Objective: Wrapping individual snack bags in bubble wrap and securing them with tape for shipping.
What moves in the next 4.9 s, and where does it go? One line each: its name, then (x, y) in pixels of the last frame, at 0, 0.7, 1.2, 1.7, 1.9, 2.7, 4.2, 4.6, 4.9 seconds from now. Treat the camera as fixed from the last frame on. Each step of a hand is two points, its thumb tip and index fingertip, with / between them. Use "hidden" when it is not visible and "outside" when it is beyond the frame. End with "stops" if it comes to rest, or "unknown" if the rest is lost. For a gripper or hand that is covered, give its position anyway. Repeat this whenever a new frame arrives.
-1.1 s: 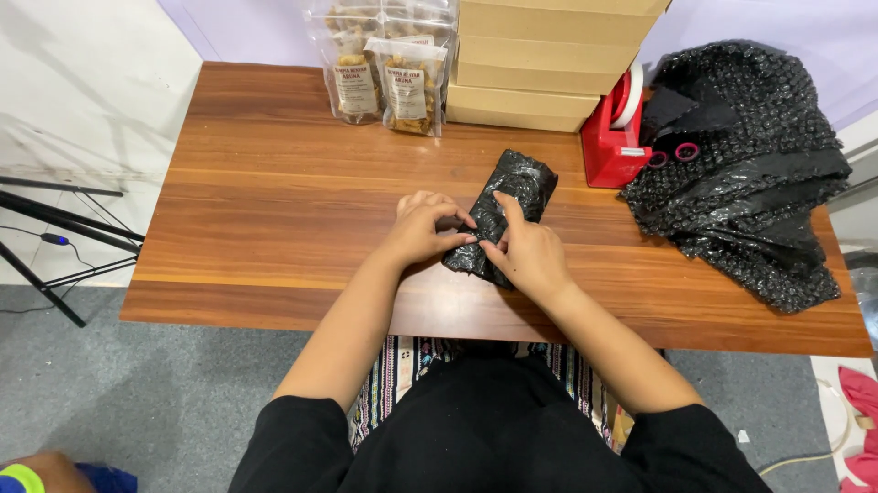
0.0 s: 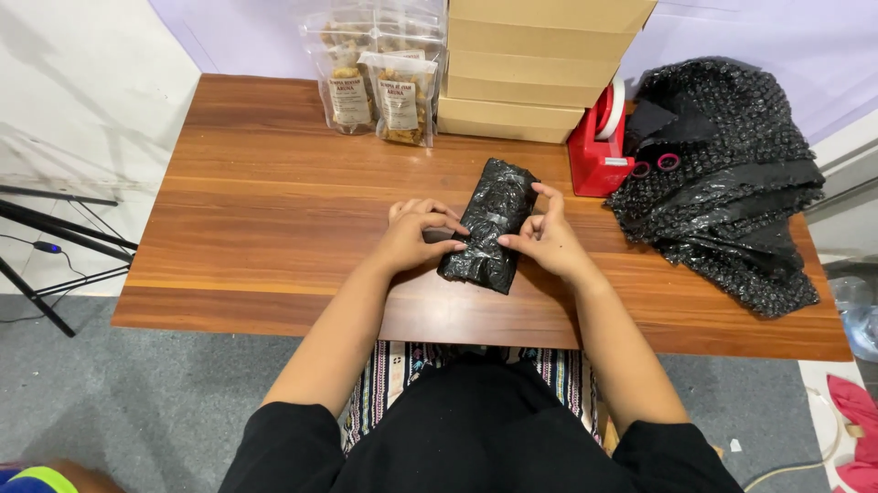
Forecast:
black bubble-wrapped snack package: (490, 226) (492, 224) (496, 222) (499, 222) (507, 209) (499, 192) (478, 220) (455, 223) (449, 226)
left hand: (464, 249)/(466, 229) (481, 253)/(472, 198) (492, 256)/(492, 204) (489, 233)/(478, 212) (498, 223)/(485, 195) (458, 196)/(452, 191) (425, 204)/(388, 196) (442, 221)/(400, 188) (457, 237)/(426, 178)
right hand: (504, 242)/(534, 191) (509, 228)/(546, 187) (494, 225)/(499, 185) (527, 200)/(537, 181) (522, 204)/(547, 178) (566, 181)/(565, 181) (500, 233)/(516, 212) (489, 263)/(489, 229) (484, 270)/(482, 235)

